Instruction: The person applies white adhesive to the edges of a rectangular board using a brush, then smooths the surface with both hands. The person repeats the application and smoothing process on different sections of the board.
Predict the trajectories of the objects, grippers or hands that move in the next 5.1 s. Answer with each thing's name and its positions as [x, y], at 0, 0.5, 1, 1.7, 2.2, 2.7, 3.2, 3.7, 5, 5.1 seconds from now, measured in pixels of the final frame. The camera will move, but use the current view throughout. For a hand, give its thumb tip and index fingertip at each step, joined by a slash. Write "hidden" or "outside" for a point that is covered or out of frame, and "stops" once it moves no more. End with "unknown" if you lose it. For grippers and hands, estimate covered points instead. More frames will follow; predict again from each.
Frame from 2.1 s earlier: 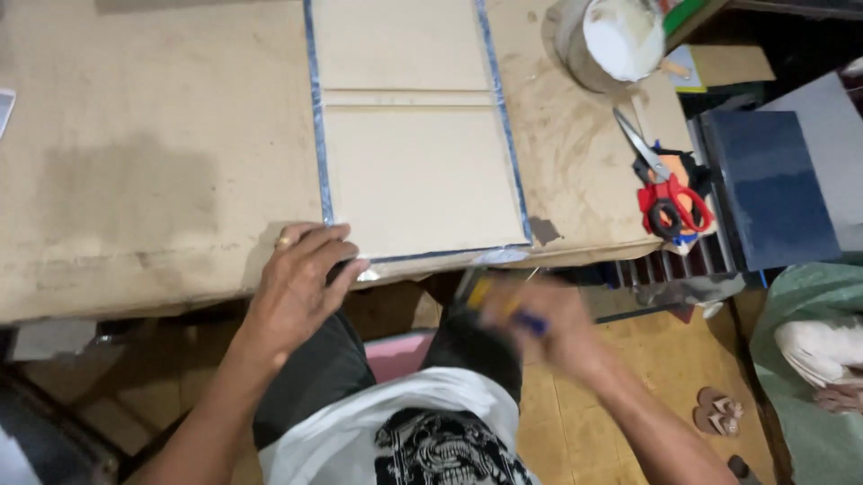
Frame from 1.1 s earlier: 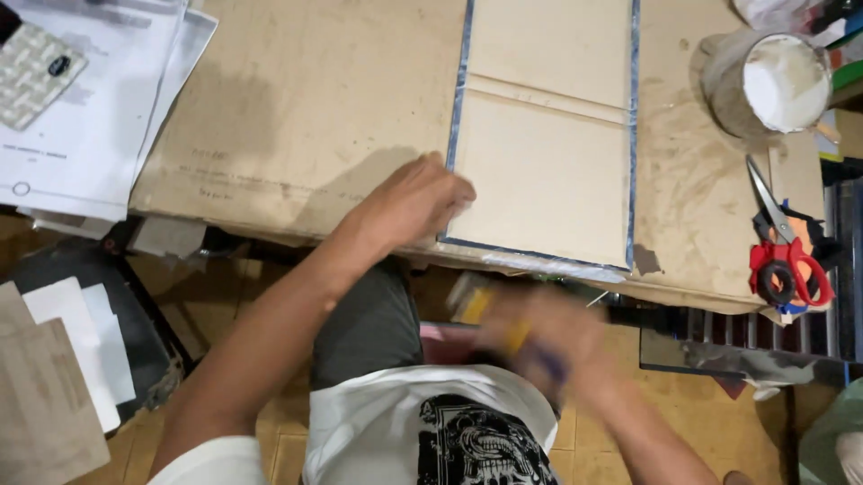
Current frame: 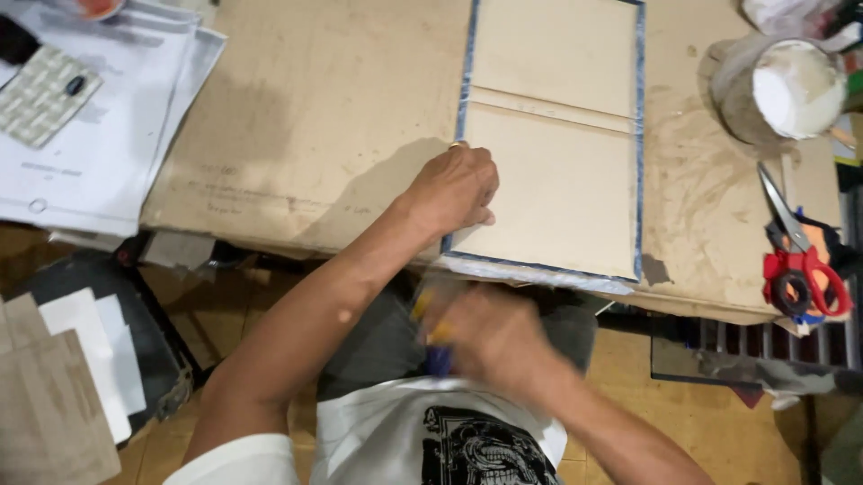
paintbrush with yellow and blue handle: [436, 327] [541, 317] [523, 371] [487, 299] [694, 303] [684, 302] [444, 423] [814, 181] [801, 166] [793, 162]
left hand: [488, 220]/[480, 203] [511, 218]/[493, 189] [523, 216]/[505, 189] [526, 213]/[511, 190] [558, 234]/[512, 193] [567, 238]/[515, 195] [560, 237]/[518, 186] [496, 288]/[513, 259] [565, 292]/[577, 276] [561, 293]/[575, 275]
right hand: [443, 335]/[432, 325] [527, 338]/[504, 333] [531, 378]/[517, 363] [482, 329]/[471, 328] [672, 309]/[679, 299] [651, 312]/[650, 301] [492, 430]/[450, 422] [837, 187]/[807, 186] [816, 170]/[761, 169] [816, 163]/[772, 165]

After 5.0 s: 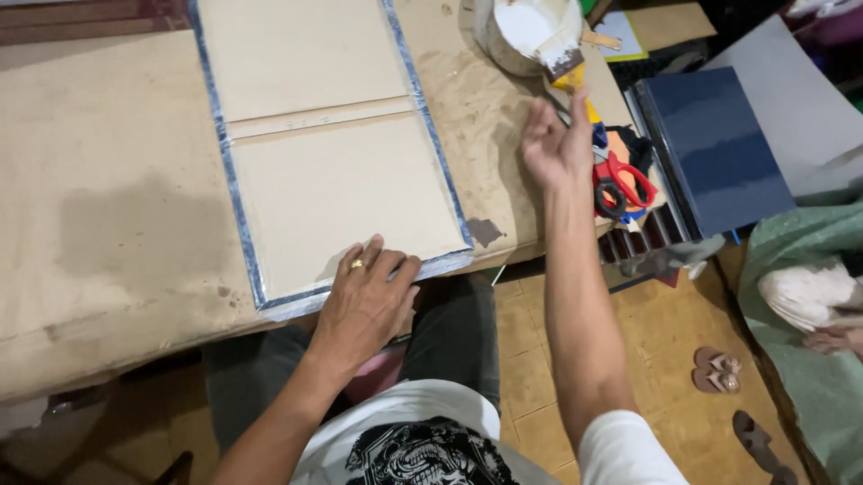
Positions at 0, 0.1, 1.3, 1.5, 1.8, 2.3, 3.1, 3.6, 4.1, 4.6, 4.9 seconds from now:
paintbrush with yellow and blue handle: [576, 86] [572, 83] [585, 216] [591, 123] [560, 95] stops
left hand: [412, 288]/[415, 269] [411, 290]/[412, 269] [417, 281]/[414, 267] [414, 278]/[413, 270] [407, 277]/[411, 272] [405, 277]/[410, 279] [409, 267]/[407, 274] [407, 262]/[419, 256] [237, 295]/[248, 293] [239, 298]/[254, 306] [254, 309]/[243, 317]
right hand: [585, 87]/[551, 98] [587, 78]/[560, 92] [557, 230]/[559, 217] [595, 113]/[581, 116] [561, 88]/[545, 97] [484, 247]/[475, 248] [483, 249]/[474, 249] [463, 258]/[454, 211] stops

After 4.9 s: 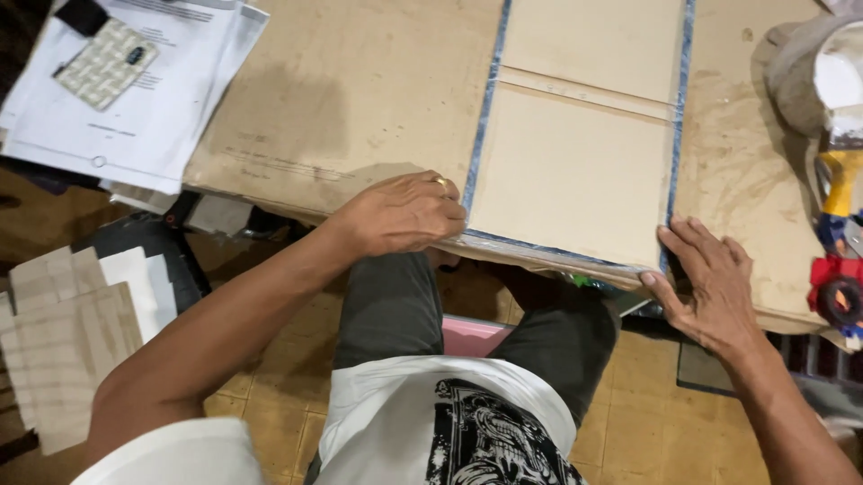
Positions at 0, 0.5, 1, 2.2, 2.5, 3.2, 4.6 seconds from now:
left hand: [451, 227]/[438, 229] [455, 235]/[449, 238] [485, 239]/[493, 173] [574, 235]/[557, 167] [545, 226]/[548, 158] [481, 220]/[498, 159] [553, 227]/[559, 172]
right hand: [647, 279]/[661, 232] [649, 276]/[661, 230] [661, 264]/[657, 233] [574, 243]/[557, 195] [578, 235]/[559, 199] [502, 241]/[520, 175] [578, 240]/[583, 186]

